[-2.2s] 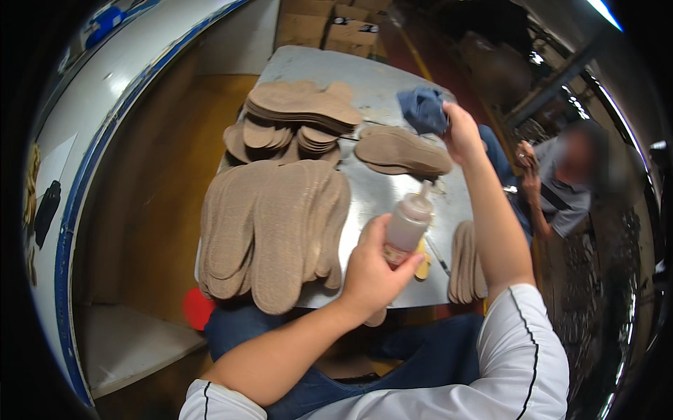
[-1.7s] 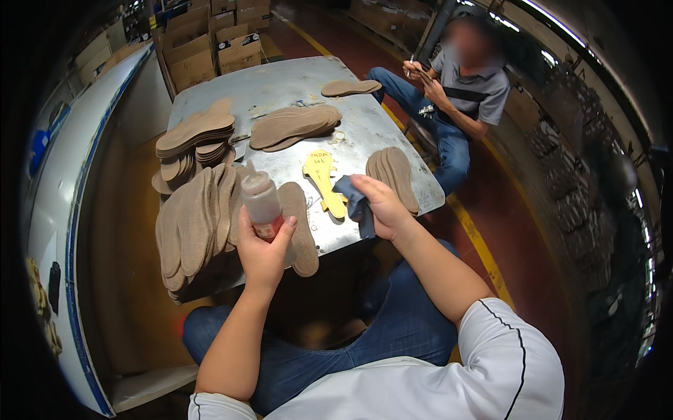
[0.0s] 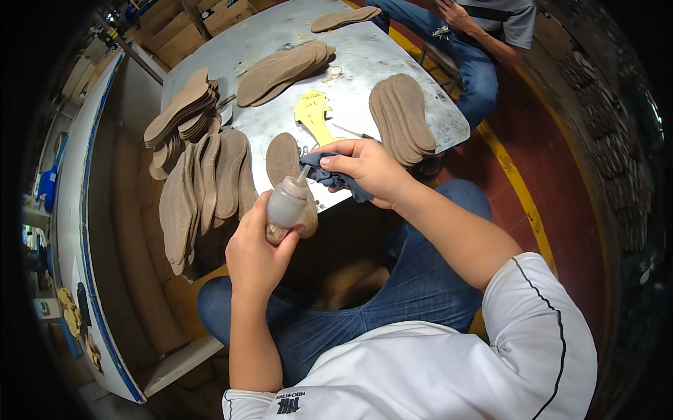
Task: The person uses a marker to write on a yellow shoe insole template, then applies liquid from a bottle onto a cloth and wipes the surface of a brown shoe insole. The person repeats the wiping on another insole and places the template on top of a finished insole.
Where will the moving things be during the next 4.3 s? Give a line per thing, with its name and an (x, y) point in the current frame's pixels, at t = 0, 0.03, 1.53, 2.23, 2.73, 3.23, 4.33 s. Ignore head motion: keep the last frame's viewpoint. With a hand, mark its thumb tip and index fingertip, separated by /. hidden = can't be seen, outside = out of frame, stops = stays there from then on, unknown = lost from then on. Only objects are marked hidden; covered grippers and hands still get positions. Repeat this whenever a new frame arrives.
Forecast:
translucent squeeze bottle with red label: (285, 209) (285, 209) (277, 210) (237, 162) (239, 101) (245, 104) (245, 104)
blue cloth: (332, 174) (332, 175) (327, 188) (336, 170) (340, 162) (329, 157) (295, 142)
brown shoe insole: (286, 171) (286, 171) (286, 171) (286, 171) (286, 171) (286, 171) (278, 157)
left hand: (296, 228)/(271, 191) (295, 228)/(269, 191) (277, 235)/(255, 196) (258, 168)/(235, 150) (253, 96)/(238, 99) (274, 154)/(261, 131) (286, 185)/(281, 157)
right hand: (320, 164)/(308, 159) (319, 164)/(309, 160) (314, 174)/(307, 177) (328, 150)/(321, 156) (333, 146)/(325, 149) (325, 152)/(319, 148) (295, 147)/(297, 142)

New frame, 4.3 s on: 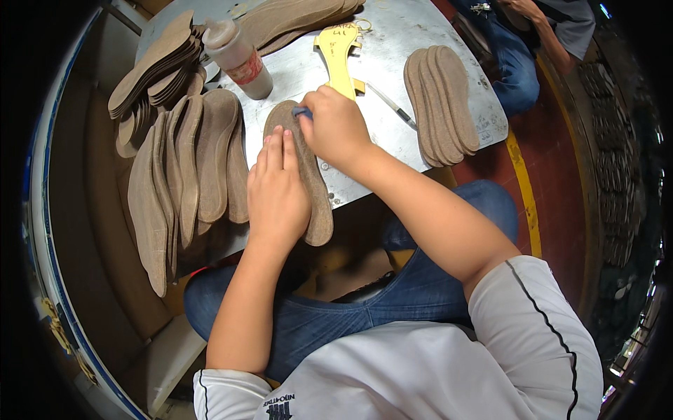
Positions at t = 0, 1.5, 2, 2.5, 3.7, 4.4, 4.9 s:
blue cloth: (303, 112) (315, 150) (311, 132) (314, 129) (330, 191) stops
brown shoe insole: (310, 174) (298, 195) (296, 199) (299, 200) (304, 204) (296, 207) (292, 207)
right hand: (302, 119)/(305, 113) (312, 150)/(316, 145) (311, 140)/(314, 133) (310, 129)/(314, 124) (325, 196)/(329, 188) (321, 185)/(328, 179) (321, 189)/(330, 185)

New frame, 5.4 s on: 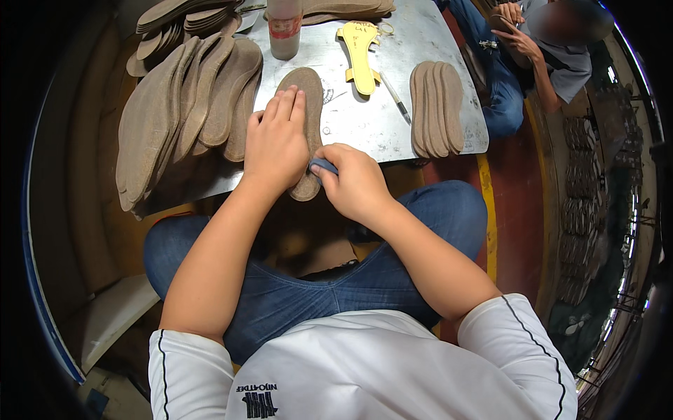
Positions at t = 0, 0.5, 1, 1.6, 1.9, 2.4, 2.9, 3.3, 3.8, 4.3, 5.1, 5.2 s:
blue cloth: (323, 166) (318, 175) (320, 174) (321, 131) (331, 182) (347, 158) (360, 161) (367, 166) (371, 175) (372, 181) (379, 185) (389, 167)
brown shoe insole: (312, 134) (311, 134) (310, 134) (307, 138) (308, 136) (301, 132) (316, 160) (329, 182) (302, 162) (322, 176) (324, 183) (328, 186)
left hand: (295, 127)/(297, 89) (293, 127)/(298, 92) (291, 124)/(297, 91) (293, 126)/(297, 92) (291, 122)/(297, 91) (311, 120)/(288, 80) (324, 134)/(291, 106) (313, 132)/(323, 121) (282, 112)/(287, 104) (320, 136)/(314, 105) (326, 147)/(318, 113) (332, 152)/(326, 117)
right hand: (318, 166)/(320, 163) (316, 179)/(317, 170) (317, 175)/(318, 166) (318, 139)/(325, 133) (324, 181)/(332, 177) (341, 153)/(344, 151) (350, 152)/(346, 152) (352, 155)/(349, 152) (357, 174)/(357, 163) (357, 185)/(370, 167) (362, 185)/(378, 179) (371, 164)/(389, 161)

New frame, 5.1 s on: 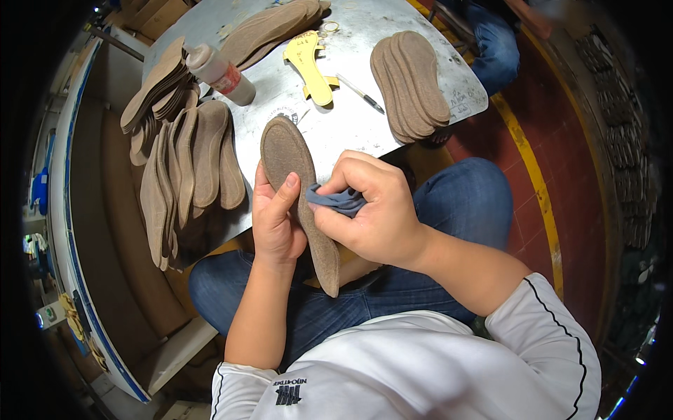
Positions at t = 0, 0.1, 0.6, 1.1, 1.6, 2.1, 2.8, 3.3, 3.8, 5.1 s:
blue cloth: (336, 199) (341, 179) (351, 172) (353, 158) (351, 164) (353, 170) (323, 221) (352, 161) (354, 165) (341, 189)
brown shoe insole: (305, 207) (308, 209) (318, 214) (319, 213) (319, 212) (317, 213) (292, 204) (308, 207) (314, 206) (301, 197)
left hand: (291, 176)/(281, 144) (296, 180)/(289, 146) (308, 185)/(298, 151) (308, 187)/(300, 151) (314, 184)/(304, 148) (311, 189)/(301, 149) (281, 176)/(274, 143) (298, 180)/(287, 147) (306, 186)/(291, 146) (288, 169)/(273, 146)
right hand: (319, 205)/(334, 194) (321, 183)/(337, 173) (328, 174)/(341, 169) (329, 157)/(339, 151) (331, 159)/(341, 162) (329, 161)/(340, 169) (305, 232)/(316, 227) (327, 156)/(341, 157) (333, 165)/(348, 166) (321, 198)/(332, 190)

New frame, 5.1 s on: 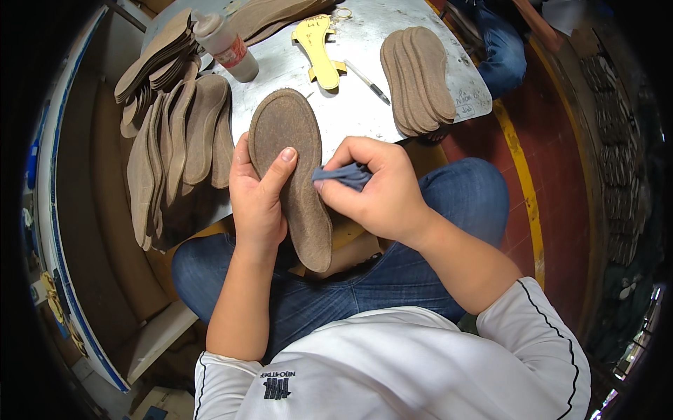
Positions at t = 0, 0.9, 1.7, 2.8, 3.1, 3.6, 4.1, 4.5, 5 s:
blue cloth: (343, 175) (357, 168) (328, 171) (301, 168) (300, 162) (307, 163) (307, 172) (300, 158) (305, 165)
brown shoe insole: (299, 181) (280, 180) (286, 143) (289, 146) stops
left hand: (289, 150)/(274, 124) (249, 135)/(250, 122) (275, 113)/(256, 95) (278, 123)/(273, 106) stops
right hand: (321, 183)/(334, 176) (336, 150)/(343, 151) (318, 171)/(321, 162) (304, 173)/(303, 166) (301, 167)/(300, 158) (303, 167)/(306, 158) (307, 174)/(308, 165) (300, 166)/(301, 157) (302, 170)/(307, 163)

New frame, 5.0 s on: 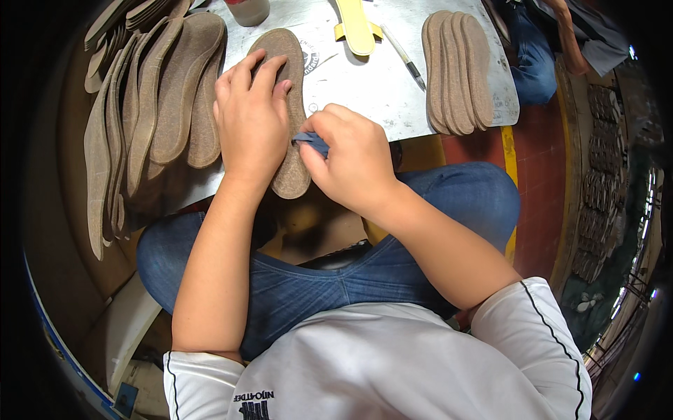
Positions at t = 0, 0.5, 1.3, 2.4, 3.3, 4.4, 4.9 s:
blue cloth: (311, 142) (323, 168) (346, 142) (310, 190) (314, 159) (309, 140) (308, 148)
right hand: (306, 148)/(314, 141) (314, 169)/(323, 166) (334, 136)/(338, 126) (308, 190)/(311, 179) (309, 166)/(314, 155) (306, 153)/(314, 136) (305, 154)/(307, 138)

